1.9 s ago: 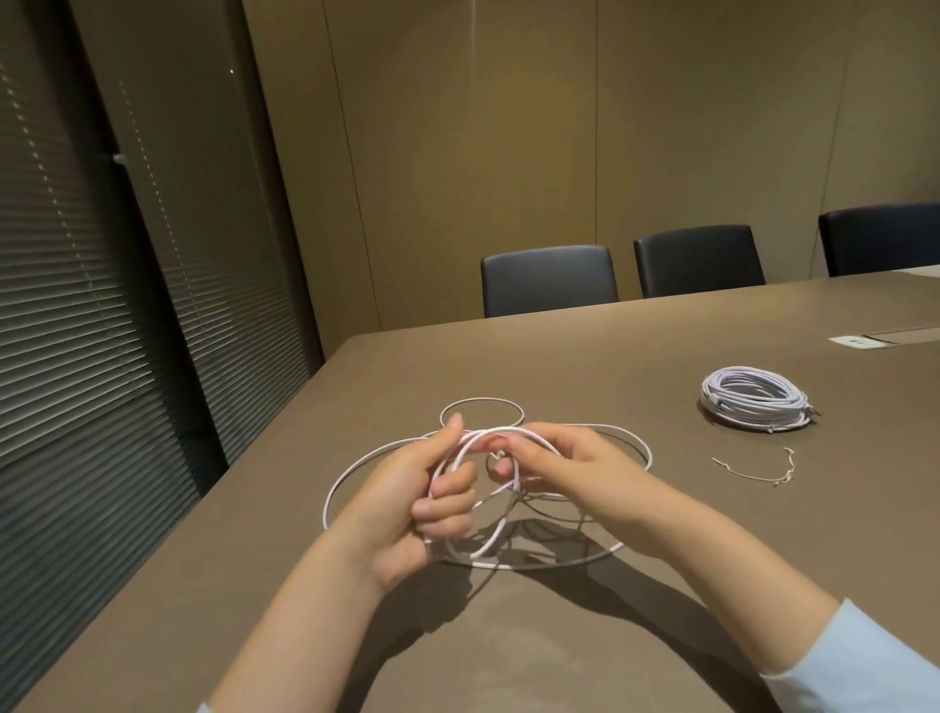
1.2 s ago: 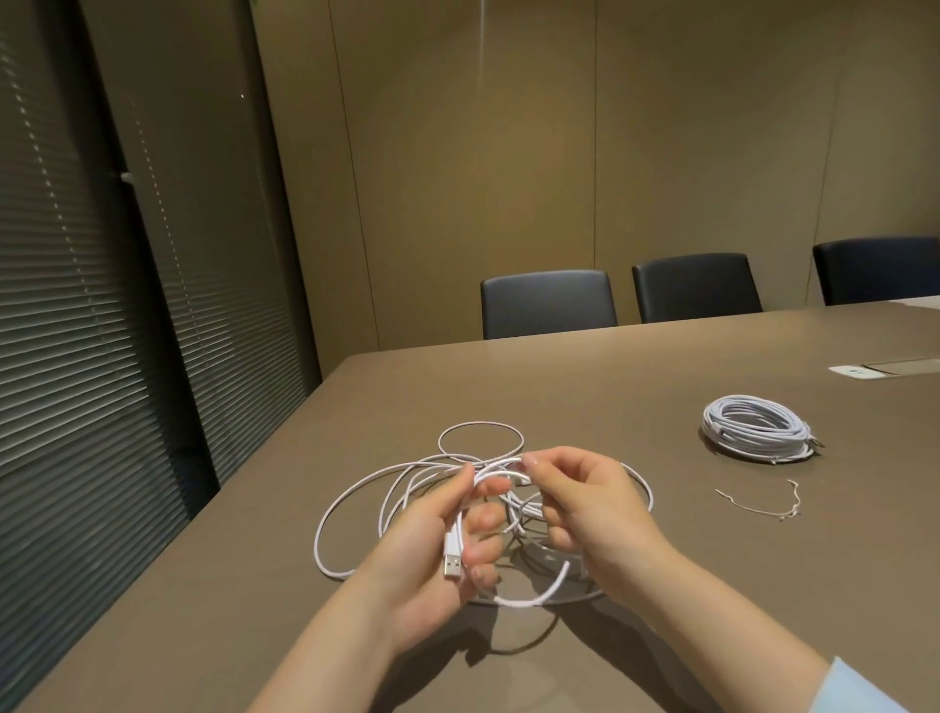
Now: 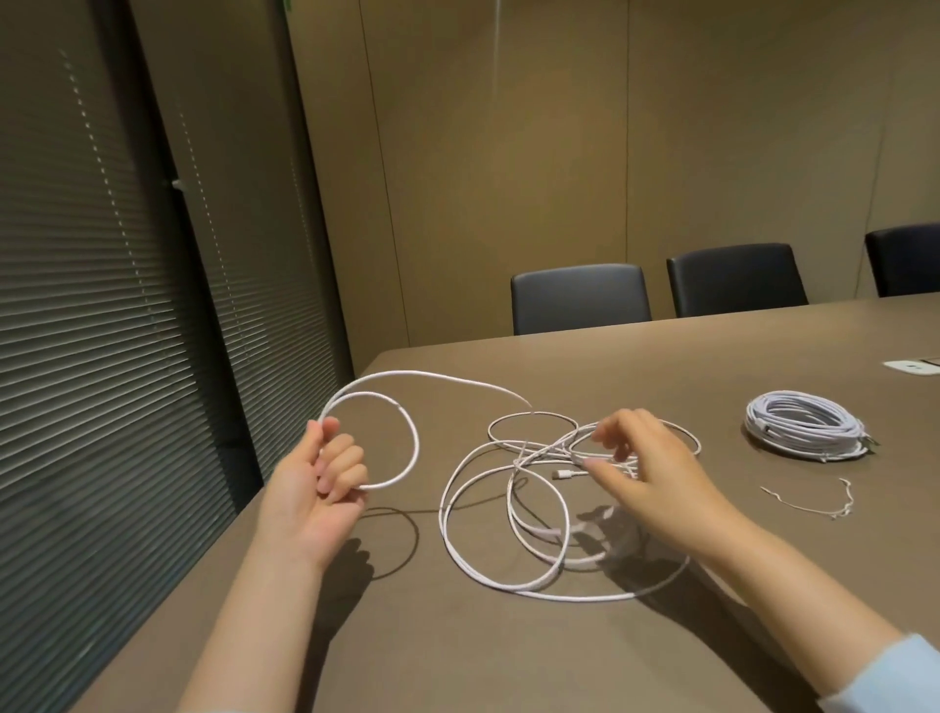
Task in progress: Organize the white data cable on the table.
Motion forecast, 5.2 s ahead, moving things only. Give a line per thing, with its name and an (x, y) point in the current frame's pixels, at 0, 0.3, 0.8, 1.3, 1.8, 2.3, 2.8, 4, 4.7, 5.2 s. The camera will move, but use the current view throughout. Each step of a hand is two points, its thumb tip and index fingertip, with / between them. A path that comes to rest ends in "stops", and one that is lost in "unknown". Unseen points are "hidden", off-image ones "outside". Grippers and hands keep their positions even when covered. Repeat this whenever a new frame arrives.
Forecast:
long white USB data cable: (517, 470) (520, 467) (514, 463) (496, 495) (550, 565) (535, 536) (540, 549) (521, 480) (553, 544) (547, 560)
left hand: (318, 421)/(331, 427) (353, 413)/(364, 423) (314, 395)/(313, 408) (390, 399)/(421, 423) (474, 428)/(478, 478) (468, 435)/(460, 460) (461, 439)/(471, 463) (259, 429)/(278, 432) (474, 429)/(483, 463) (488, 441)/(502, 472)
right hand: (584, 460)/(589, 444) (552, 440)/(561, 386) (528, 470)/(530, 490) (500, 491)/(506, 513) (476, 499)/(499, 468) (512, 460)/(497, 462) (509, 455)/(493, 522) (566, 483)/(574, 489) (522, 432)/(544, 450) (535, 458)/(503, 444)

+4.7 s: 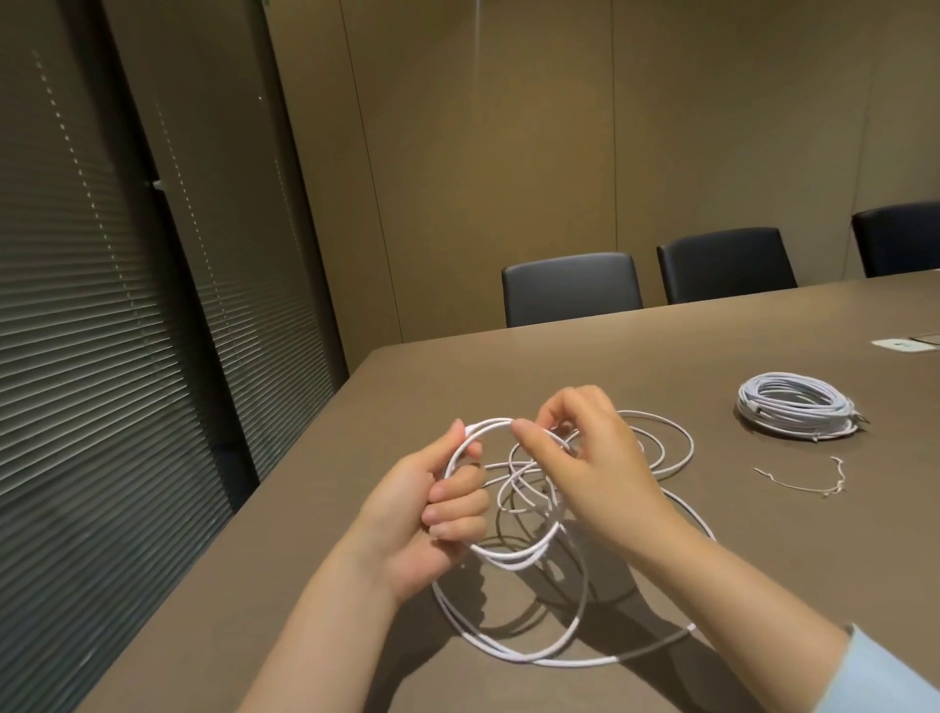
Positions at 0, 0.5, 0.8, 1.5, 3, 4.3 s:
long white USB data cable: (549, 532) (544, 548) (548, 545) (545, 458) (552, 527) (564, 534)
left hand: (467, 420)/(478, 454) (482, 432)/(497, 462) (489, 433)/(523, 449) (287, 415)/(303, 416) (473, 430)/(476, 460) (480, 433)/(488, 459)
right hand: (516, 421)/(539, 439) (530, 447)/(498, 434) (534, 431)/(515, 412) (594, 443)/(613, 455) (517, 425)/(521, 453) (551, 410)/(547, 441)

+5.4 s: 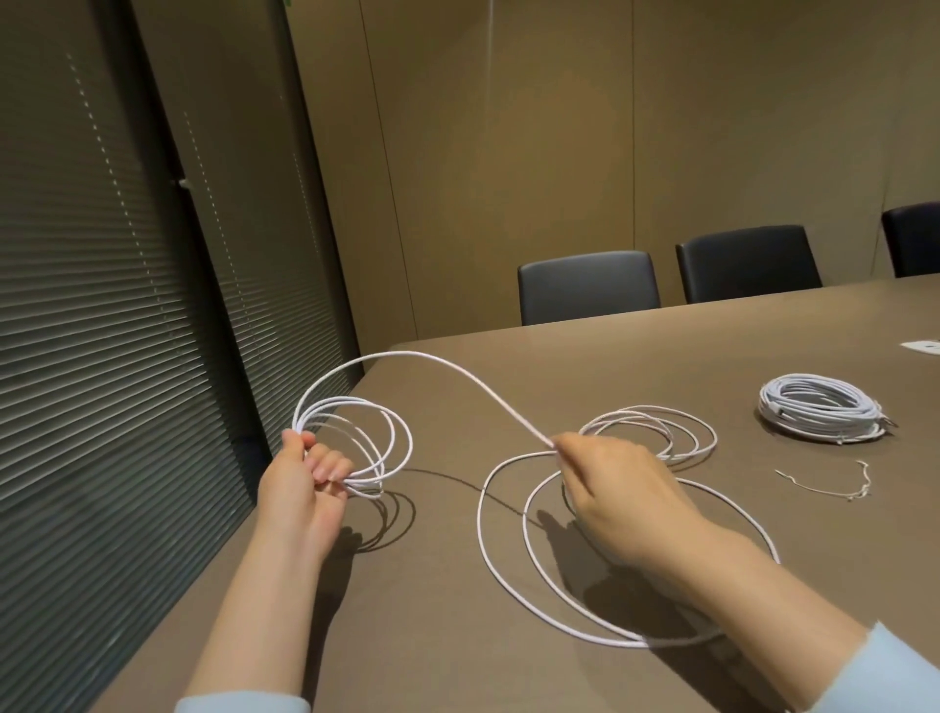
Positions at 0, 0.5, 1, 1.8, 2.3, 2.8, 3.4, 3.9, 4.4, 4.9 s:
long white USB data cable: (521, 459) (484, 494) (576, 531) (574, 523) (541, 464) (559, 472) (517, 481) (534, 472) (485, 468) (524, 507)
left hand: (288, 429)/(311, 437) (410, 405)/(425, 437) (491, 433)/(494, 460) (473, 419)/(477, 455) (339, 410)/(345, 437) (259, 433)/(262, 455) (329, 399)/(355, 429) (421, 387)/(439, 424) (368, 383)/(397, 423) (323, 391)/(357, 414)
right hand: (558, 447)/(572, 469) (490, 475)/(509, 494) (550, 421)/(552, 456) (543, 427)/(535, 453) (575, 481)/(593, 496) (695, 439)/(691, 438) (535, 427)/(548, 436) (446, 526)/(449, 526) (500, 450)/(499, 472) (568, 395)/(550, 446)

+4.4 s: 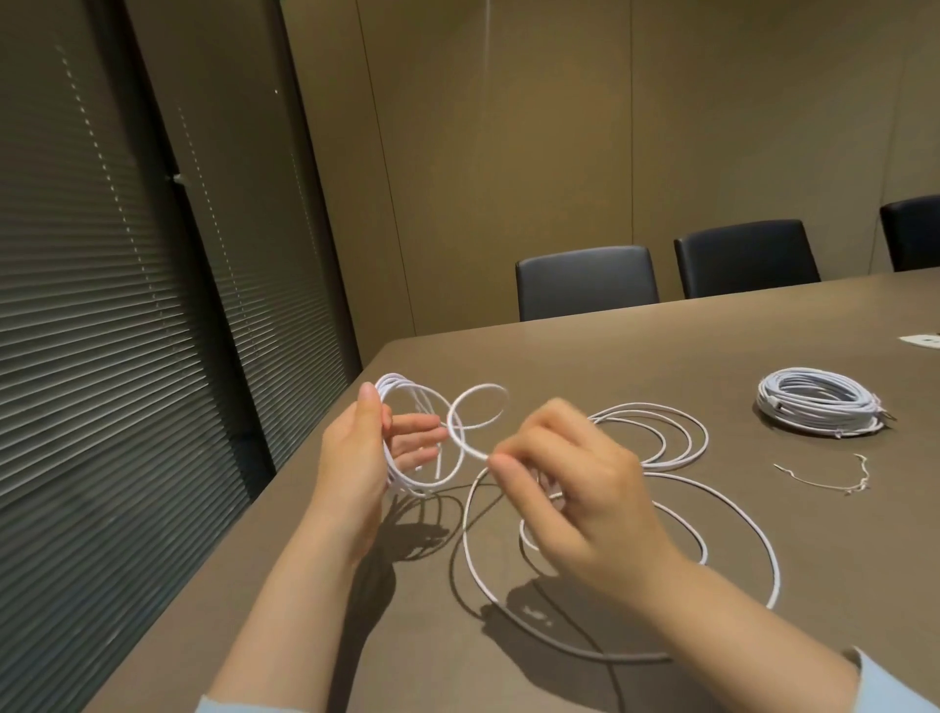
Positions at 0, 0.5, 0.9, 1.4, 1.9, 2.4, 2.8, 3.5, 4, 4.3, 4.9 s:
long white USB data cable: (482, 463) (522, 502) (540, 503) (529, 494) (500, 471) (523, 490) (527, 480) (530, 524) (522, 485) (536, 488) (559, 505)
left hand: (364, 378)/(394, 418) (318, 386)/(353, 409) (452, 384)/(459, 438) (374, 379)/(386, 420) (390, 390)/(406, 427) (416, 386)/(418, 435) (420, 396)/(419, 439) (454, 408)/(473, 446) (425, 386)/(431, 426) (443, 394)/(479, 418) (479, 433)/(460, 457)
right hand: (497, 445)/(496, 467) (566, 389)/(548, 440) (587, 351)/(588, 399) (602, 384)/(574, 383) (475, 547)/(468, 559) (563, 480)/(573, 503) (592, 388)/(588, 397) (549, 471)/(531, 457) (530, 436)/(539, 445) (529, 409)/(555, 469) (579, 376)/(636, 432)

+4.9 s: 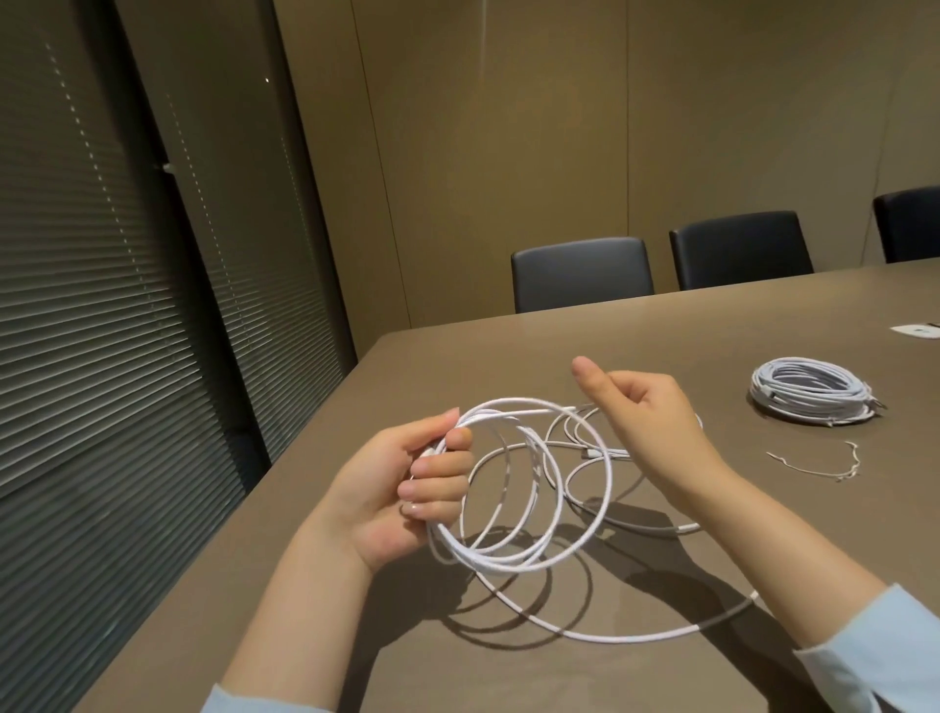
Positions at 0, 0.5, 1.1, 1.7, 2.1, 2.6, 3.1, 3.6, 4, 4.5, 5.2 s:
long white USB data cable: (555, 492) (546, 478) (560, 510) (587, 547) (586, 532) (484, 459) (483, 453) (547, 513) (537, 491) (477, 465) (479, 482)
left hand: (475, 421)/(456, 446) (455, 403)/(436, 430) (471, 395)/(456, 426) (493, 420)/(540, 473) (501, 410)/(503, 450) (318, 397)/(339, 411) (268, 390)/(294, 414) (494, 407)/(506, 466) (441, 390)/(426, 432) (296, 389)/(284, 417) (343, 383)/(351, 418)
right hand: (574, 364)/(631, 420) (598, 360)/(643, 411) (525, 407)/(508, 456) (529, 414)/(573, 453) (527, 397)/(543, 448) (569, 480)/(602, 484) (529, 439)/(536, 450) (505, 422)/(525, 433) (551, 396)/(575, 456) (595, 409)/(615, 432) (514, 449)/(523, 455)

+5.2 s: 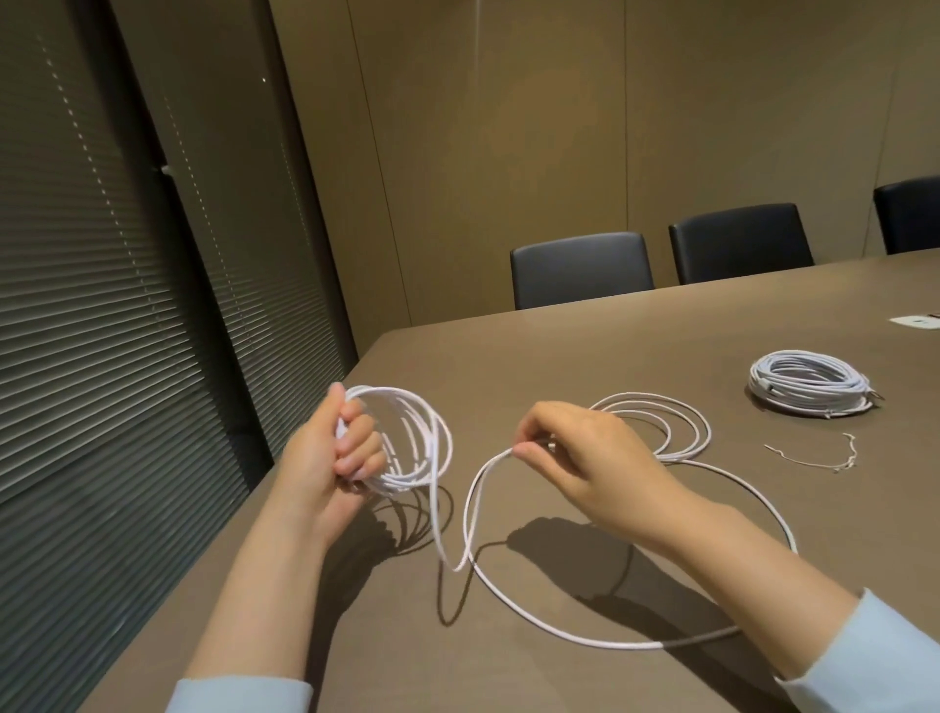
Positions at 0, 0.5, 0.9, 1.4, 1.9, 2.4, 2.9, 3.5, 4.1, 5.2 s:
long white USB data cable: (477, 478) (547, 494) (557, 511) (565, 509) (567, 520) (566, 537) (493, 446) (484, 470) (454, 458) (534, 529)
left hand: (342, 382)/(349, 416) (476, 407)/(480, 448) (489, 408)/(508, 448) (483, 400)/(456, 447) (498, 412)/(490, 452) (491, 405)/(532, 457) (387, 372)/(396, 406) (263, 402)/(281, 418) (351, 377)/(369, 412) (493, 411)/(529, 434)
right hand: (511, 445)/(521, 450) (533, 402)/(535, 410) (525, 417)/(523, 412) (530, 441)/(509, 454) (564, 381)/(535, 404) (547, 397)/(531, 420) (522, 441)/(503, 472) (566, 422)/(573, 440) (458, 510)/(441, 509) (493, 431)/(498, 440)

